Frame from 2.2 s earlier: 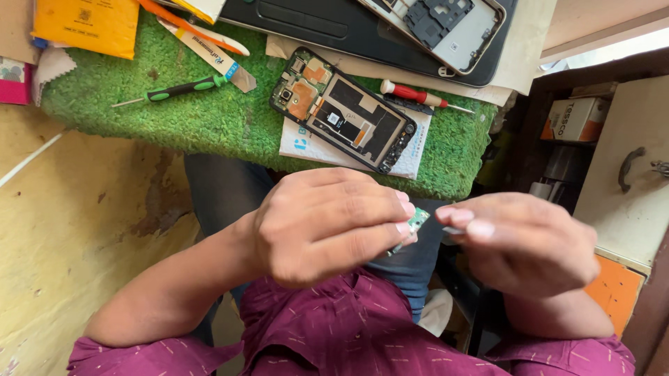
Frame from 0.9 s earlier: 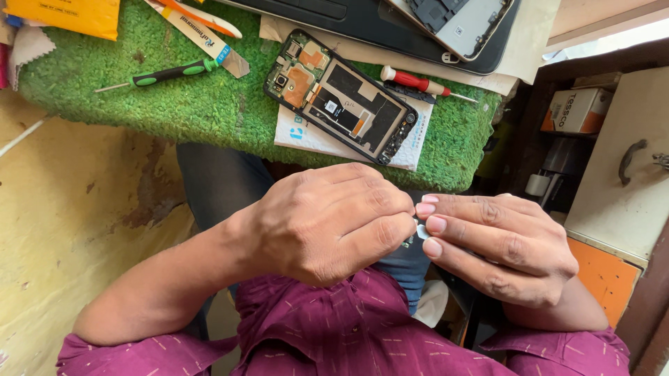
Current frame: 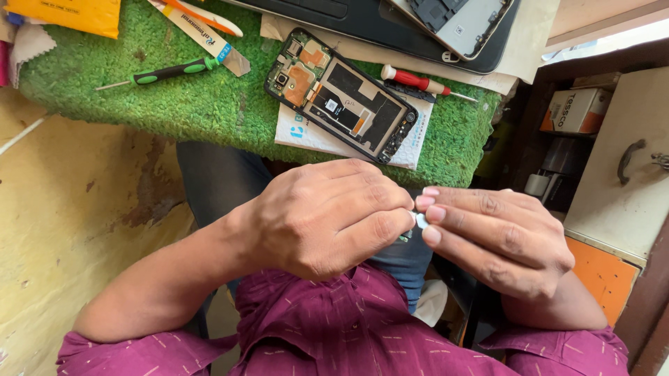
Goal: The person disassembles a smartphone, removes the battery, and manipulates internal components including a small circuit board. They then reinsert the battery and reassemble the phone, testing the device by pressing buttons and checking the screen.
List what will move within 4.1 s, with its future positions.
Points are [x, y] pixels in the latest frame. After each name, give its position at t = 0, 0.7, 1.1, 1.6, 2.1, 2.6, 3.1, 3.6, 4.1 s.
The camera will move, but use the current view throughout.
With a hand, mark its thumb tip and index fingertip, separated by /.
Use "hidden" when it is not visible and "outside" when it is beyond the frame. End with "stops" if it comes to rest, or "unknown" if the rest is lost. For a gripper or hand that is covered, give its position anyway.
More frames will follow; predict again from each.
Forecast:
small green circuit board: [408, 228] [411, 212] [412, 210] [409, 203] [377, 134] [402, 149] [401, 164] [406, 150] [412, 157]
small metal pry tool with blue handle: [422, 221] [416, 226] [422, 221] [433, 166] [441, 123] hidden hidden hidden [440, 124]
left hand: [393, 236]/[408, 211] [388, 242]/[393, 216] [385, 236]/[391, 217] [379, 220]/[383, 205] [350, 155]/[368, 120] [372, 167]/[396, 136] [373, 172]/[397, 144] [389, 144]/[379, 131] [398, 173]/[391, 172]
right hand: [426, 235]/[428, 227] [422, 244]/[422, 231] [424, 236]/[428, 226] [460, 138]/[463, 135] [433, 128]/[439, 116] [417, 161]/[425, 117] [388, 177]/[421, 123] [387, 169]/[428, 121] [385, 171]/[431, 137]

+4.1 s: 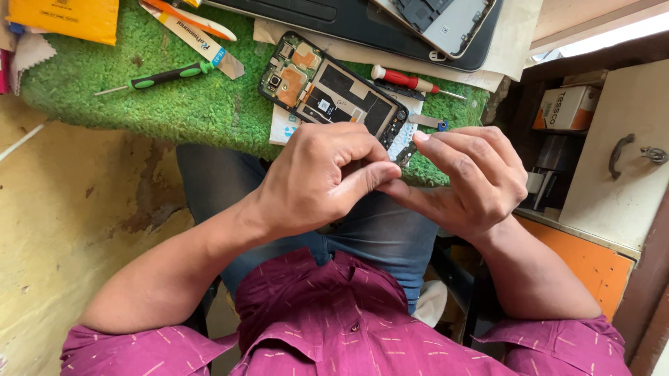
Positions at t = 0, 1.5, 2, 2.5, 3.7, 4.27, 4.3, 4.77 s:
small green circuit board: [406, 156] [409, 132] stops
left hand: [392, 171]/[385, 170] [268, 58]/[259, 42] [312, 130]/[303, 36] [312, 123]/[298, 25] [369, 194]/[396, 99] [372, 188]/[395, 101] [372, 187]/[394, 100] [379, 193]/[399, 91]
right hand: [379, 169]/[423, 135] [406, 128]/[440, 92] [370, 158]/[411, 82] [374, 151]/[417, 89] [387, 158]/[428, 101] [382, 161]/[413, 103] stops

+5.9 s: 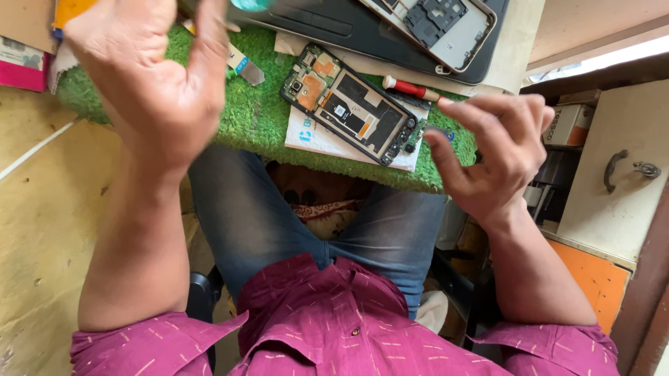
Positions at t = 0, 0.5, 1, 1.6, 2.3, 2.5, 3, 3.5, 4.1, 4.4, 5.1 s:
opened black smartphone: [349, 104] [349, 104] [352, 107] [350, 103] [349, 110] [365, 121] [399, 172] [383, 168] [389, 183] stops
white phone battery with green pull tab: [232, 5] [384, 136] [403, 53] [347, 16] [336, 15] stops
left hand: [210, 21]/[219, 23] [363, 107]/[369, 60] [314, 133]/[330, 66] [318, 142]/[329, 71] [331, 153]/[325, 71] [360, 166]/[337, 87] [377, 171]/[381, 128] [338, 172]/[356, 147] [336, 186]/[357, 157] [341, 191]/[357, 163] [342, 194]/[361, 168]
right hand: [422, 135]/[446, 97] [417, 135]/[423, 110] [434, 70]/[445, 37] [372, 55]/[385, 15] [366, 154]/[382, 119] [367, 156]/[374, 126] [401, 179]/[409, 154] [405, 168]/[426, 146] [407, 191]/[420, 167] [410, 192]/[419, 170] [428, 196]/[424, 170]

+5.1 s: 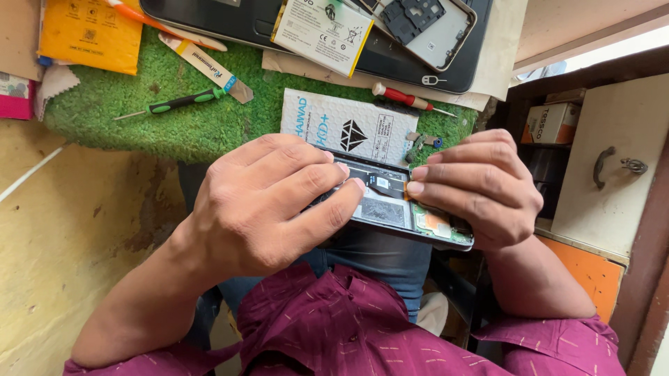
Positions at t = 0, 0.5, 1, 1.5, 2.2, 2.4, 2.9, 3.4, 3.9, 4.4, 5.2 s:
opened black smartphone: [387, 195] [383, 204] [383, 208] [387, 205] [385, 189] [376, 180] [370, 171] [235, 79] [281, 115] [286, 116] [325, 103]
white phone battery with green pull tab: [322, 33] [322, 33] [322, 33] [322, 33] [322, 33] [322, 33] [322, 33] [322, 33] [332, 34] [330, 33] [343, 128]
left hand: [336, 209]/[354, 183] [329, 214]/[353, 184] [333, 216]/[353, 188] [335, 213]/[358, 183] [344, 187]/[360, 158] [351, 184]/[376, 148] [354, 173]/[368, 154] [184, 64]/[246, 12] [210, 69]/[317, 44] [209, 83]/[300, 41] [255, 87]/[322, 39]
right hand: [421, 205]/[416, 179] [415, 201]/[423, 176] [421, 207]/[418, 180] [429, 196]/[429, 171] [418, 199]/[424, 173] [417, 197]/[414, 181] [400, 186]/[410, 169] [344, 90]/[353, 33] [342, 79]/[362, 45] [342, 73]/[347, 43] [353, 161]/[352, 159]

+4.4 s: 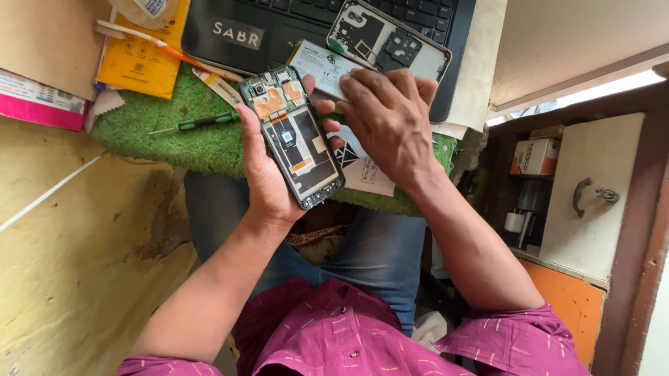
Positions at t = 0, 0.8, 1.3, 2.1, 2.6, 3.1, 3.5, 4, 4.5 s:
opened black smartphone: [292, 138] [326, 129] [327, 127] [339, 137] [339, 136] [346, 143] [348, 145] [377, 158] [383, 158]
white phone battery with green pull tab: [329, 71] [333, 141] [330, 141] [346, 155] [349, 159] [350, 159] [349, 162] [364, 169] [363, 171]
left hand: [229, 108]/[307, 76] [267, 113]/[326, 76] [328, 141]/[335, 93] [336, 142]/[358, 102] [342, 147]/[363, 112] [357, 155]/[370, 114] [360, 158]/[375, 119] [377, 182]/[372, 106] [375, 187]/[375, 112]
right hand: [342, 104]/[346, 80] [348, 178]/[347, 175] [335, 198]/[337, 176] [369, 157]/[379, 141] [382, 159]/[393, 158] [384, 161]/[394, 155] [377, 164]/[391, 158] [402, 150]/[413, 128] [401, 158]/[413, 135]

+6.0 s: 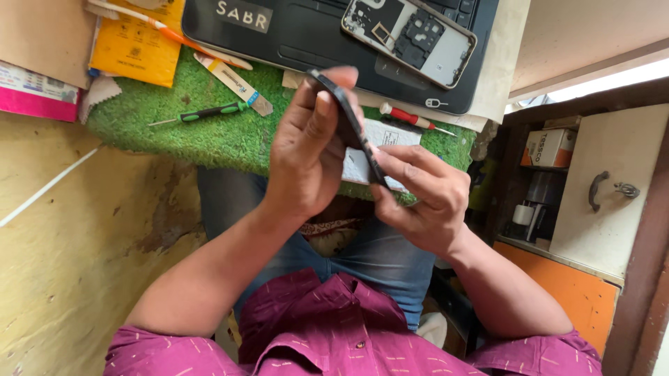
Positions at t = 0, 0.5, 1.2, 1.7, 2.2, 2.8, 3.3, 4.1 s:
opened black smartphone: [350, 125] [342, 130] [358, 138] stops
left hand: [315, 105]/[338, 82] [317, 96]/[320, 100] [329, 108]/[324, 115] [329, 106]/[327, 110] [329, 105]/[327, 110] [330, 104]/[327, 110] [329, 100]/[330, 108] [334, 100]/[335, 101]
right hand: [375, 186]/[374, 152] [379, 169]/[369, 147] [397, 140]/[374, 139] [398, 140]/[372, 134] stops

